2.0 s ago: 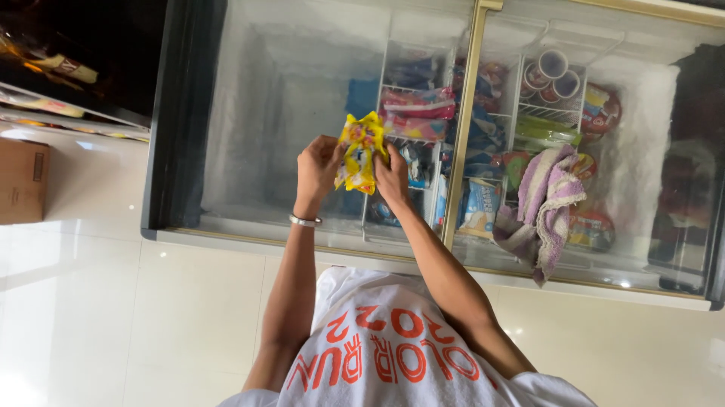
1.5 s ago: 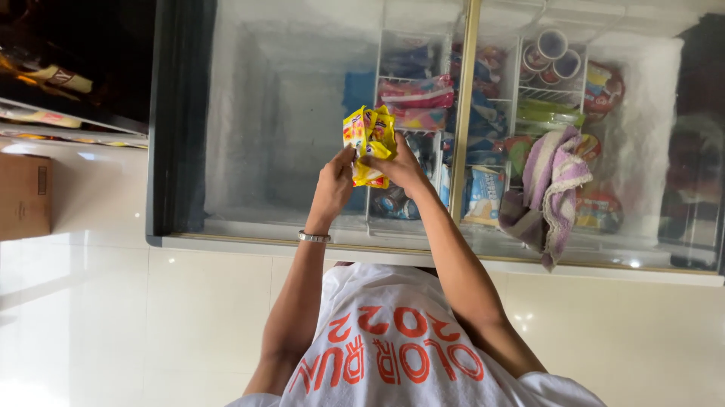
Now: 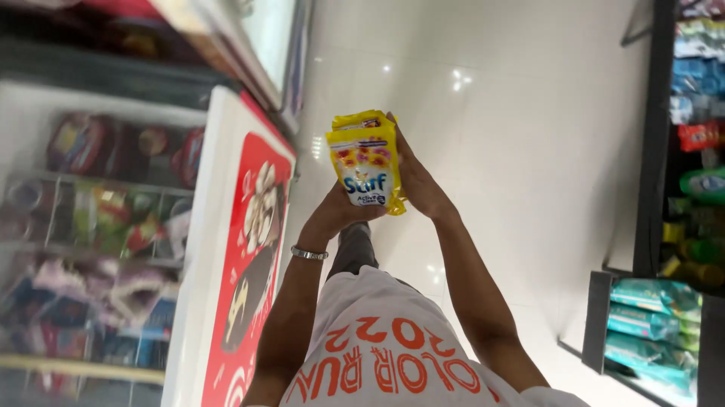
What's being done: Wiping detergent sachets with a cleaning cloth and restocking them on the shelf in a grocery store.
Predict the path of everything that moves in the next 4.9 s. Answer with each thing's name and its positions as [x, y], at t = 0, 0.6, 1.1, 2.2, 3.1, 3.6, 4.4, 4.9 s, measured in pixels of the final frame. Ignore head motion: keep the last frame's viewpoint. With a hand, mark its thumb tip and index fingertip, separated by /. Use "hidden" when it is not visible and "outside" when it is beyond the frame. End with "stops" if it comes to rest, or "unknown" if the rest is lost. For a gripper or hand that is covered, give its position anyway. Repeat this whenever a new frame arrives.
bunch of yellow Surf sachets: [365, 164] outside outside outside outside outside outside outside
left hand: [382, 210]/[376, 172] outside outside outside outside outside outside outside
right hand: [397, 152]/[395, 117] outside outside outside outside outside outside outside

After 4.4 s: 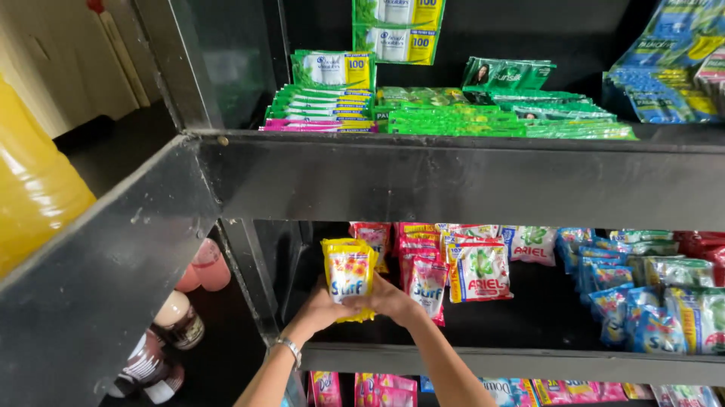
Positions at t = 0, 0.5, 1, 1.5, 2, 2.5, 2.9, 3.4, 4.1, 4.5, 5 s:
bunch of yellow Surf sachets: [349, 278] [348, 271] [339, 232] [339, 236] [338, 242] [341, 234] [347, 248] stops
red Surf sachet: [366, 287] [366, 287] [366, 287] [366, 287] [372, 294] [387, 254] [390, 240] [392, 242] [406, 252] [450, 294] hidden
left hand: [356, 310]/[354, 285] [351, 297]/[339, 271] [345, 255]/[337, 237] [343, 256]/[320, 236] [335, 264]/[321, 235] [356, 251]/[347, 235] [388, 245]/[370, 224] [388, 248]/[371, 221] [401, 251]/[379, 230] [431, 303]/[402, 273] outside
right hand: [345, 304]/[351, 272] [343, 288]/[350, 267] [344, 244]/[350, 230] [350, 248]/[360, 240] [371, 296]/[379, 274] [384, 260]/[401, 253] [400, 247]/[404, 244] [385, 253]/[400, 233] [400, 256]/[407, 240] [421, 313]/[429, 284] outside

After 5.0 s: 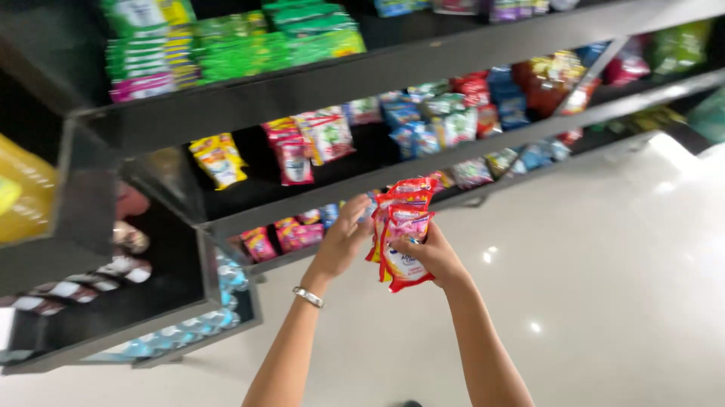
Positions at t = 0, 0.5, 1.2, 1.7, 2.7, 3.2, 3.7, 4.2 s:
red Surf sachet: [417, 194] outside outside outside outside outside outside outside
red Surf sachet: [407, 244] outside outside outside outside outside outside outside
left hand: [382, 232]/[369, 200] outside outside outside outside outside outside outside
right hand: [394, 241]/[399, 219] outside outside outside outside outside outside outside

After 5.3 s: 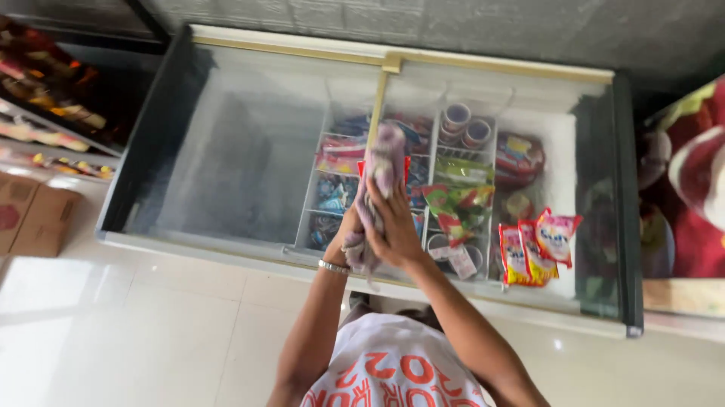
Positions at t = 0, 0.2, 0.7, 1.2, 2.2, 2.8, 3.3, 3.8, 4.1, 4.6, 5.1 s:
purple and white cleaning cloth: [379, 187] [391, 191] [442, 203] [432, 187] [436, 162] [384, 148] [402, 179] [357, 205] [361, 241] [386, 227] [492, 254]
red Surf sachet: [383, 175] [386, 173] [395, 165] [415, 153] [422, 175] [391, 176] [368, 177] [338, 209] [330, 233] [344, 233] [340, 231]
left hand: [367, 192]/[379, 178] [378, 187]/[402, 185] [375, 150]/[392, 148] [399, 127]/[373, 94] [386, 136]/[403, 112] [363, 167]/[386, 148] [345, 172]/[358, 133] [335, 192]/[327, 167] [324, 207]/[318, 172] [342, 221]/[332, 195] [464, 223]/[466, 214]
right hand: [367, 221]/[370, 180] [387, 188]/[385, 153] [458, 204]/[457, 193] [436, 190]/[434, 169] [438, 175]/[447, 156] [383, 199]/[385, 158] [415, 195]/[422, 176] [348, 228]/[351, 206] [371, 230]/[368, 211] [373, 238]/[383, 208] [500, 253]/[516, 228]

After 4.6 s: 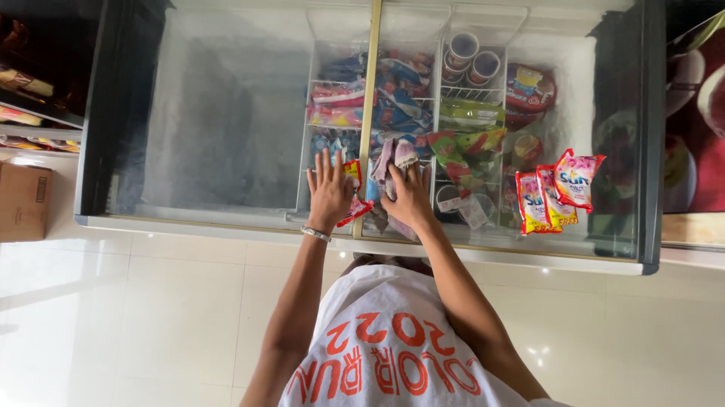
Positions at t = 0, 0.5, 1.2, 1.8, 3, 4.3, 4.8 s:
purple and white cleaning cloth: [395, 181] [519, 202] [625, 212] [542, 204] [522, 203] [465, 145] [405, 185]
red Surf sachet: [575, 180] [575, 180] [574, 175] [614, 124] [551, 117] [434, 147] [344, 141]
left hand: [348, 179]/[334, 151] [483, 171]/[484, 161] [581, 161]/[580, 142] [598, 128]/[622, 91] [547, 89]/[561, 54] [429, 153]/[445, 132] [331, 143]/[336, 123]
right hand: [383, 195]/[392, 161] [525, 202]/[544, 174] [635, 220]/[674, 209] [601, 155]/[577, 126] [549, 154]/[540, 124] [470, 139]/[472, 106] [416, 181]/[405, 160]

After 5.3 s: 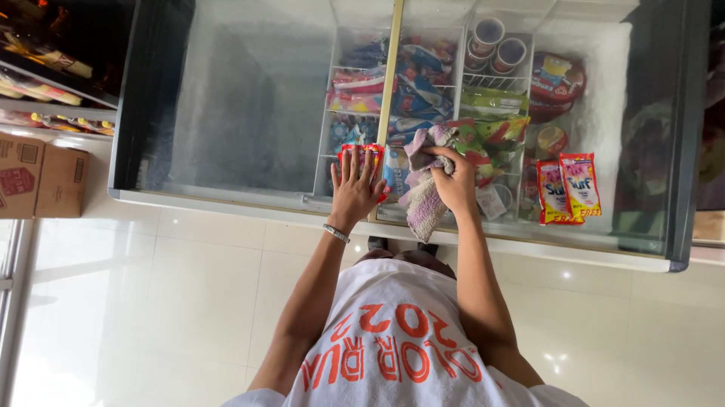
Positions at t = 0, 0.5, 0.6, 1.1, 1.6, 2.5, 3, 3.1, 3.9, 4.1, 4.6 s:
purple and white cleaning cloth: [427, 181] [549, 215] [577, 227] [620, 216] [545, 177] [461, 153] [463, 204] [458, 204] [492, 149] [511, 158] [458, 167]
red Surf sachet: [581, 187] [581, 187] [581, 187] [597, 167] [557, 142] [454, 115] [486, 148] [489, 147] [484, 103] [492, 114] [466, 108]
left hand: [383, 182]/[367, 151] [519, 173]/[523, 158] [549, 171]/[535, 171] [584, 176]/[579, 171] [540, 123]/[556, 124] [436, 127]/[451, 104] [473, 119]/[479, 84] [483, 125]/[487, 87] [456, 116]/[474, 104] [473, 128]/[492, 105] [439, 116]/[455, 99]
right hand: [435, 166]/[429, 150] [562, 206]/[569, 188] [590, 220]/[600, 199] [628, 212]/[644, 195] [546, 182]/[555, 148] [439, 212]/[442, 175] [494, 164]/[482, 133] [480, 158]/[471, 136] [462, 189]/[477, 158] [488, 180]/[501, 140] [434, 199]/[442, 175]

